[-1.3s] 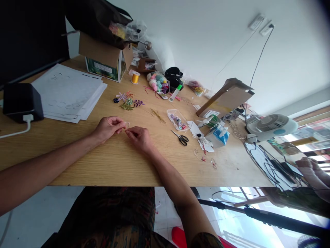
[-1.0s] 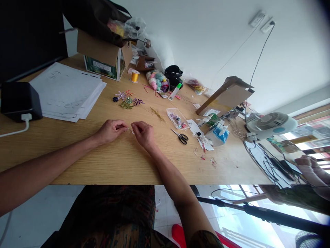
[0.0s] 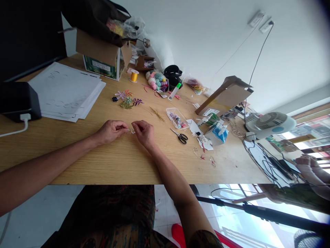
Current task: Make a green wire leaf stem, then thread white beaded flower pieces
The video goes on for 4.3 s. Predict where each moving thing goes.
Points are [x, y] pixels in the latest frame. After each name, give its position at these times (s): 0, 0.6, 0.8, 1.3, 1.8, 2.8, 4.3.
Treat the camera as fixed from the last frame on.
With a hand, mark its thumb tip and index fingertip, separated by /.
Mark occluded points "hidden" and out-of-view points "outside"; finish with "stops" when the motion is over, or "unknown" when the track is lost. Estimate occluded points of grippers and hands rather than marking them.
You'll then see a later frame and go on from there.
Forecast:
small white wire flower piece: [131, 131] [126, 124] [127, 127] [127, 123] [131, 131] [131, 131] [126, 124]
left hand: [130, 131]/[127, 132] [127, 124]/[124, 126] [128, 128]/[126, 129] [126, 123]/[124, 124] [129, 130]/[127, 131] [129, 130]/[127, 132] [127, 124]/[124, 125]
right hand: [132, 124]/[130, 126] [125, 130]/[123, 132] [129, 127]/[127, 129] [125, 129]/[124, 131] [132, 124]/[129, 127] [132, 124]/[130, 127] [125, 131]/[123, 134]

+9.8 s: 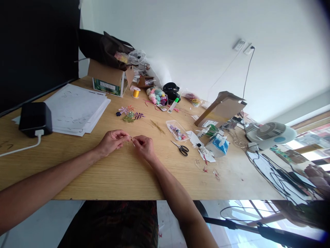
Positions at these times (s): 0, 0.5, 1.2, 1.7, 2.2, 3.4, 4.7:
left hand: [131, 138]/[129, 139] [130, 138]/[128, 140] [129, 135]/[126, 136] [132, 144]/[132, 147] [129, 134]/[126, 137] [130, 137]/[127, 138] [132, 144]/[132, 145]

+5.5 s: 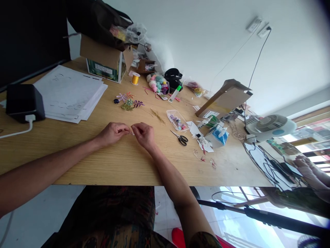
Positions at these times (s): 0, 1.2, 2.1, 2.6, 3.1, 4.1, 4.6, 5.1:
small white wire flower piece: [132, 132] [133, 130] [132, 128] [131, 128] [131, 128] [130, 127] [127, 124] [133, 132]
left hand: [130, 132]/[130, 134] [130, 128]/[128, 128] [132, 130]/[129, 128] [129, 127]/[130, 126] [131, 129]/[130, 129] [128, 125]/[128, 126] [128, 124]/[126, 125] [132, 132]/[133, 133]
right hand: [132, 127]/[130, 130] [132, 125]/[132, 128] [131, 122]/[132, 127] [131, 123]/[131, 128] [130, 123]/[131, 129] [131, 123]/[129, 128] [125, 129]/[125, 133] [133, 124]/[131, 126]

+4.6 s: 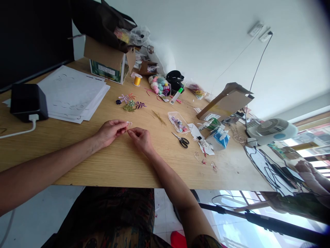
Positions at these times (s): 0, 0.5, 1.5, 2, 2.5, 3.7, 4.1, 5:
small white wire flower piece: [129, 125] [135, 134] [135, 132] [129, 126] [133, 130] [128, 124] [135, 133] [128, 124]
left hand: [130, 125]/[128, 126] [134, 134]/[134, 134] [134, 132]/[134, 133] [131, 127]/[128, 128] [133, 131]/[132, 131] [130, 124]/[127, 127] [133, 132]/[132, 133] [129, 124]/[126, 126]
right hand: [127, 131]/[126, 134] [135, 126]/[133, 128] [134, 126]/[133, 128] [131, 130]/[128, 132] [132, 128]/[130, 130] [127, 132]/[126, 134] [137, 125]/[134, 127] [128, 133]/[126, 135]

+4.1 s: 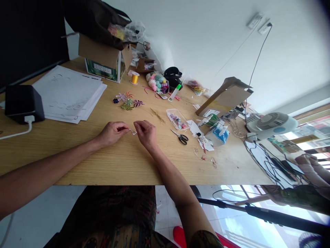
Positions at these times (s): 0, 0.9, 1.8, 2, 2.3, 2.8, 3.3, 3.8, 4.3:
small white wire flower piece: [133, 132] [126, 122] [133, 130] [127, 122] [125, 122] [133, 131] [126, 122] [133, 131] [126, 123]
left hand: [131, 130]/[130, 132] [127, 122]/[124, 125] [131, 129]/[130, 130] [127, 122]/[126, 125] [126, 123]/[124, 125] [131, 130]/[131, 131] [125, 122]/[124, 125] [132, 130]/[131, 131] [126, 124]/[124, 126]
right hand: [134, 124]/[132, 126] [126, 132]/[125, 134] [132, 125]/[131, 128] [127, 130]/[125, 132] [125, 131]/[123, 133] [133, 125]/[131, 127] [126, 130]/[124, 132] [132, 125]/[130, 127] [125, 132]/[123, 134]

